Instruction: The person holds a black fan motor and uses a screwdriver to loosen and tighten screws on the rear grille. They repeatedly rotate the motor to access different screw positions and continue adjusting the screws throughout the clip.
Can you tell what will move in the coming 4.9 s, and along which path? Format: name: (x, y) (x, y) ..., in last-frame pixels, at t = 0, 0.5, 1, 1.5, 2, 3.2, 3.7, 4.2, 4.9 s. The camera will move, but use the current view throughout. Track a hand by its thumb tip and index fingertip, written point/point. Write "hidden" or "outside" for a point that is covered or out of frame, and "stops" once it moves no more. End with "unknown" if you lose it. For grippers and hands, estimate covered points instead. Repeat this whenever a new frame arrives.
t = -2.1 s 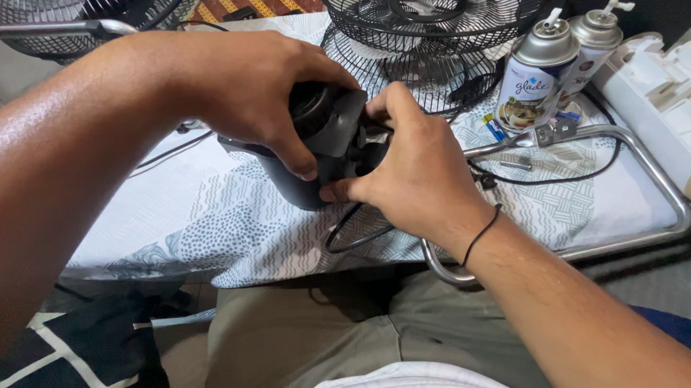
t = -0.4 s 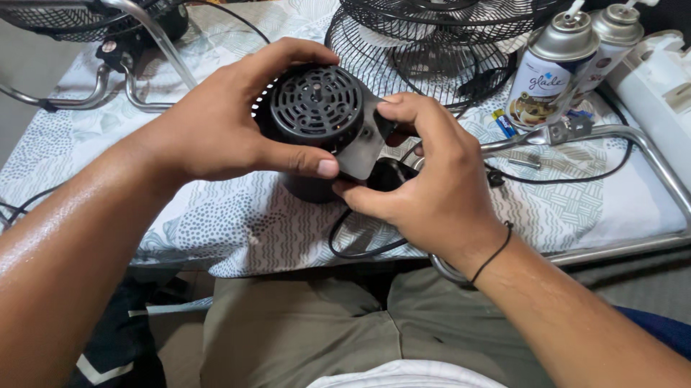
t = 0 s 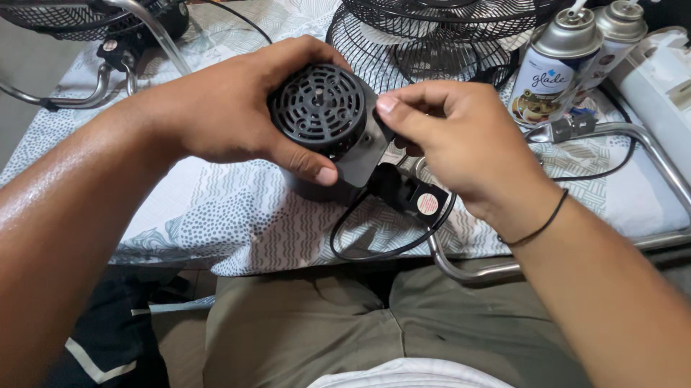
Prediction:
black fan motor: (324, 129) (339, 131) (332, 113) (332, 105) (337, 104) (336, 111) (335, 113) (337, 110) (339, 104)
left hand: (324, 182)/(342, 73) (323, 180)/(347, 69) (314, 140)/(277, 61) (337, 123)/(313, 44) (354, 128)/(324, 47) (356, 146)/(331, 56) (346, 150)/(338, 50) (345, 144)/(305, 54) (330, 178)/(302, 50)
right hand: (389, 109)/(380, 111) (382, 95)/(381, 100) (388, 102)/(381, 89) (380, 111)/(381, 69) (394, 138)/(386, 139) (381, 105)/(376, 72) (383, 111)/(380, 79) (384, 109)/(383, 76) (394, 92)/(382, 70)

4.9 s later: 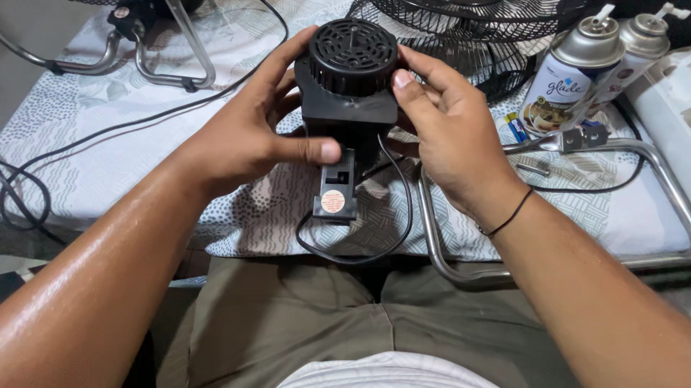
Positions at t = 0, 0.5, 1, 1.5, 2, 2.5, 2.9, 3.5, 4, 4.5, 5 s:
black fan motor: (348, 88) (333, 99) (365, 115) (356, 135) (356, 134) (368, 138) (358, 142) (342, 130) (347, 143) (340, 105) (365, 129)
left hand: (332, 162)/(315, 31) (288, 51)/(316, 76) (320, 209)/(324, 65) (334, 242)/(347, 65) (332, 268)/(312, 46) (331, 269)/(322, 58) (321, 267)/(314, 66) (228, 13)/(353, 109) (300, 34)/(373, 119) (310, 129)/(323, 84) (339, 161)/(353, 119)
right hand: (404, 81)/(394, 58) (362, 198)/(389, 28) (374, 225)/(402, 41) (367, 251)/(401, 84) (369, 248)/(411, 66) (375, 279)/(395, 68) (368, 267)/(367, 99) (357, 234)/(419, 24) (372, 201)/(409, 76) (409, 145)/(429, 18) (369, 181)/(364, 49)

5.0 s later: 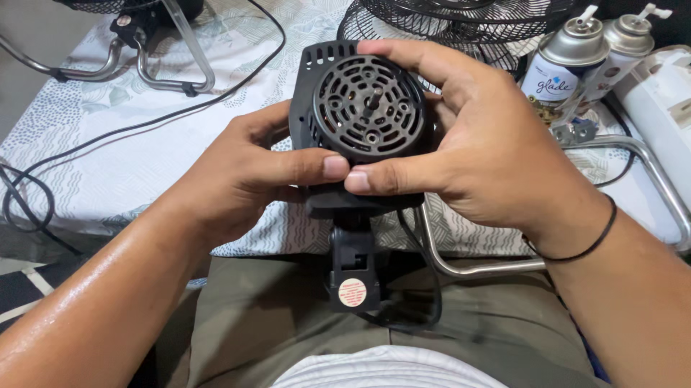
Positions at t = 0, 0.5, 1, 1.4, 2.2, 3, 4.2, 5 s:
black fan motor: (362, 135) (361, 132) (344, 119) (341, 110) (339, 110) (349, 120) (354, 122) (356, 120)
small black screw: hidden hidden hidden hidden (465, 177) (388, 101) (389, 99) (392, 104)
left hand: (336, 166)/(350, 124) (319, 146)/(343, 135) (344, 143)/(340, 93) (338, 135)/(297, 70) (352, 139)/(330, 47) (372, 163)/(346, 54) (376, 165)/(346, 58) (376, 162)/(352, 58)
right hand: (365, 186)/(360, 57) (353, 173)/(364, 59) (334, 168)/(352, 46) (489, 168)/(488, 157) (470, 165)/(472, 157) (395, 103)/(397, 93) (390, 107)/(410, 102) (407, 113)/(407, 102)

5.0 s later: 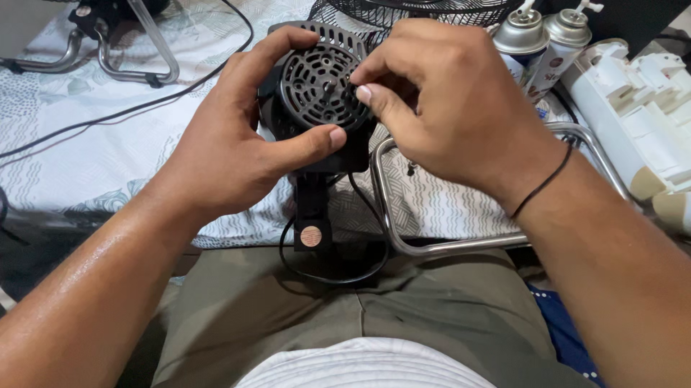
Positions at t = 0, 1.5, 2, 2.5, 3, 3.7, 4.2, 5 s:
black fan motor: (320, 101) (340, 103) (315, 101) (314, 100) (320, 98) (340, 98) (339, 99) (278, 59)
black-handled screwdriver: (387, 97) (387, 97) (387, 97) (421, 73) (477, 36) (458, 43) (447, 46) (433, 114)
left hand: (340, 142)/(314, 41) (354, 155)/(347, 49) (330, 140)/(302, 40) (329, 138)/(298, 37) (356, 141)/(301, 47) (369, 150)/(335, 46) (370, 151)/(334, 45) (283, 118)/(289, 16)
right hand: (367, 94)/(367, 83) (377, 98)/(401, 112) (412, 120)/(424, 135) (375, 119)/(377, 92) outside (502, 53)/(524, 32) (488, 50)/(495, 42) (451, 108)/(463, 106)

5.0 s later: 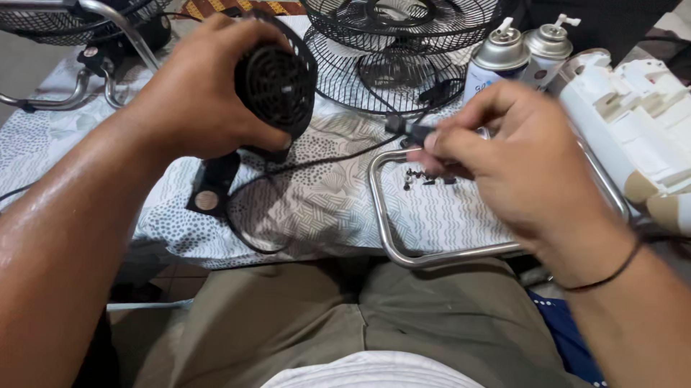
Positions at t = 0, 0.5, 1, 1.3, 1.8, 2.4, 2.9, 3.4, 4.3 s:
black fan motor: (270, 88) (280, 119) (284, 126) stops
black-handled screwdriver: (416, 133) (384, 161) (379, 170) (379, 171) (379, 172) (379, 173) (380, 172) (381, 171) (378, 178)
left hand: (277, 142)/(278, 49) (270, 177)/(309, 97) (278, 176)/(319, 102) (280, 171)/(319, 105) stops
right hand: (434, 125)/(446, 122) (390, 167)/(394, 151) (381, 177)/(388, 160) (386, 178)/(390, 161) (385, 179)/(388, 163) (386, 183)/(388, 164) (387, 184)/(389, 165) (388, 181)/(389, 163) (384, 187)/(388, 169)

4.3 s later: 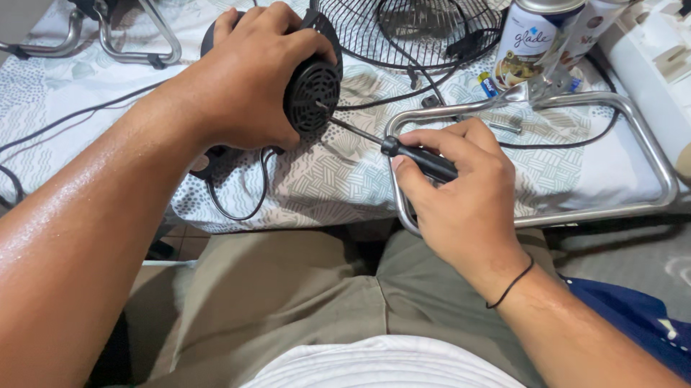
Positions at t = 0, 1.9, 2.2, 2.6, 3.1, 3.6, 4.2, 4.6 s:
black fan motor: (292, 82) hidden (294, 80) (275, 70) (287, 80) (294, 81) (293, 85) (297, 87)
black-handled screwdriver: (395, 149) (399, 153) (400, 148) (385, 111) (397, 146) (387, 173) stops
right hand: (402, 160)/(408, 139) (394, 165)/(409, 142) (394, 160)/(410, 133) (388, 128)/(405, 119) (395, 155)/(423, 164) (392, 164)/(403, 198) (393, 151)/(387, 186) (396, 163)/(388, 188)

